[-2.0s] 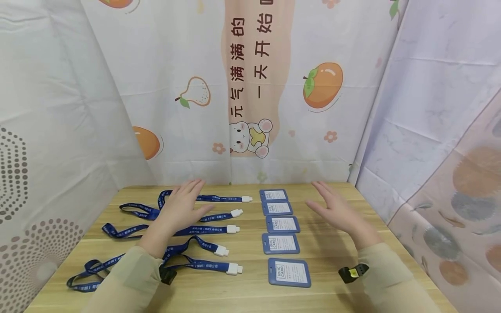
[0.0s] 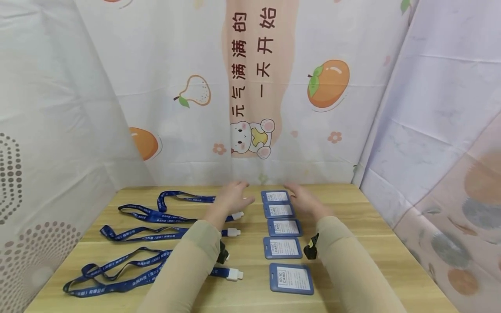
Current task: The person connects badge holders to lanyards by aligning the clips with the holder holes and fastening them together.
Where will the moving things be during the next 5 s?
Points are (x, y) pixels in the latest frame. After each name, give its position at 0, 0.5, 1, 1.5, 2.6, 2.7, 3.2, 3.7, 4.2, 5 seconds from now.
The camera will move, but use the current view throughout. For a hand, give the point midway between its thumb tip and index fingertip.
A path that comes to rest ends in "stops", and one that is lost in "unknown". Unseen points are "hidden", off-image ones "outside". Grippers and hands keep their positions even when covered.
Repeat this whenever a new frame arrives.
left hand: (256, 191) (254, 197) (251, 199) (250, 204) (244, 209) (244, 209) (244, 208) (245, 199) (248, 195) (247, 206)
right hand: (291, 191) (288, 196) (282, 197) (282, 196) (269, 200) (269, 200) (268, 201) (266, 196) (270, 191) (282, 204)

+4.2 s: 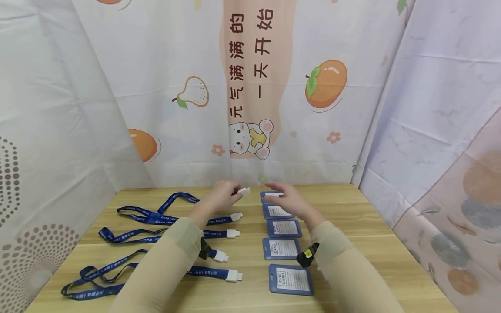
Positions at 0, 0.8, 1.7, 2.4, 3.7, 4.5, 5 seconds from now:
blue badge holder: (273, 197) (273, 197) (273, 197) (273, 197) (274, 198) (301, 199) (310, 214)
left hand: (247, 196) (245, 207) (248, 214) (248, 210) (249, 211) (251, 212) (253, 213)
right hand: (269, 192) (280, 204) (282, 209) (283, 186) (293, 199) (320, 208) (333, 226)

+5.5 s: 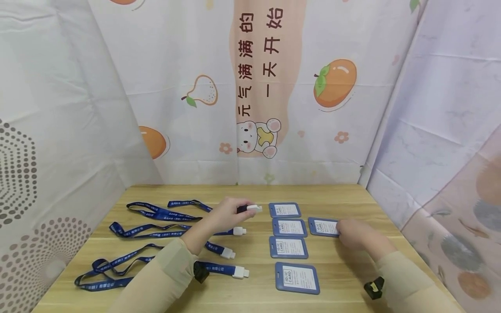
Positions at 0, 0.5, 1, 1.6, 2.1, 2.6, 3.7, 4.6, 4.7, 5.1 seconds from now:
blue badge holder: (325, 227) (327, 228) (327, 228) (326, 226) (327, 226) (328, 224) (331, 214) (325, 208) (324, 209) (322, 213)
right hand: (348, 238) (337, 218) (331, 218) (336, 227) (337, 229) (337, 229) (341, 216) (337, 211) (336, 212) (334, 217)

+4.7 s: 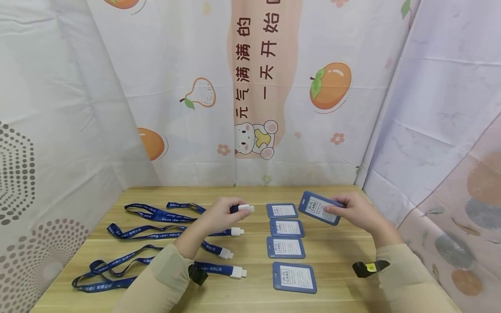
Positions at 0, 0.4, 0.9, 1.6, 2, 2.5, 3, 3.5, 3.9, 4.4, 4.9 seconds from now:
blue badge holder: (320, 209) (318, 213) (318, 216) (310, 219) (306, 219) (300, 219) (297, 219) (292, 220) (289, 220) (288, 220) (285, 222)
left hand: (255, 214) (254, 214) (254, 217) (256, 218) (259, 218) (258, 218) (259, 220) (260, 221) (260, 221) (261, 224) (263, 225)
right hand: (332, 211) (330, 216) (329, 218) (321, 220) (316, 220) (310, 221) (306, 221) (302, 220) (299, 221) (298, 221) (295, 223)

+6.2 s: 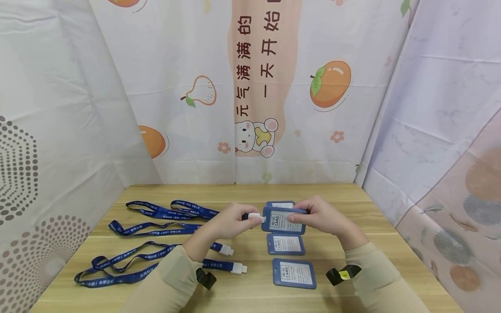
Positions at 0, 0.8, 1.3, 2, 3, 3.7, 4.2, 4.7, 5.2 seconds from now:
blue lanyard with white clip: (196, 209) (197, 209) (197, 209) (195, 209) (197, 208) (196, 207) (197, 207) (219, 216) (217, 216)
blue badge holder: (284, 221) (283, 221) (283, 220) (281, 215) (280, 212) (274, 210) (269, 203) (262, 192) (252, 174)
left hand: (265, 224) (265, 225) (267, 221) (265, 213) (264, 207) (261, 203) (258, 196) (252, 184) (242, 166)
right hand: (295, 221) (294, 222) (293, 220) (292, 216) (293, 215) (297, 212) (302, 210) (302, 206) (301, 204)

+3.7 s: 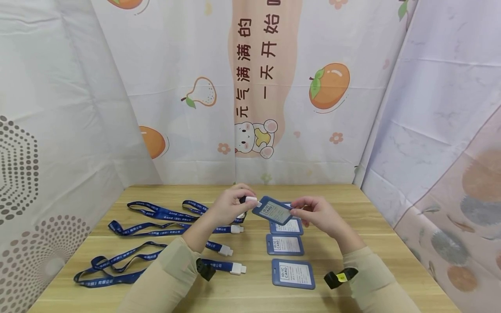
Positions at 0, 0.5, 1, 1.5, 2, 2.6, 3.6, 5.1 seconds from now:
blue lanyard with white clip: (196, 207) (197, 207) (219, 216) (217, 215) (212, 211) (210, 210) stops
blue badge holder: (273, 210) (268, 203) (262, 192) (252, 175) (235, 170) (220, 186) (218, 198) (213, 201)
left hand: (261, 203) (258, 196) (252, 184) (241, 166) (229, 160) (220, 171) (209, 188) (205, 172)
right hand: (296, 212) (301, 210) (301, 207) (300, 205) (289, 187) (274, 187) (254, 201) (251, 187)

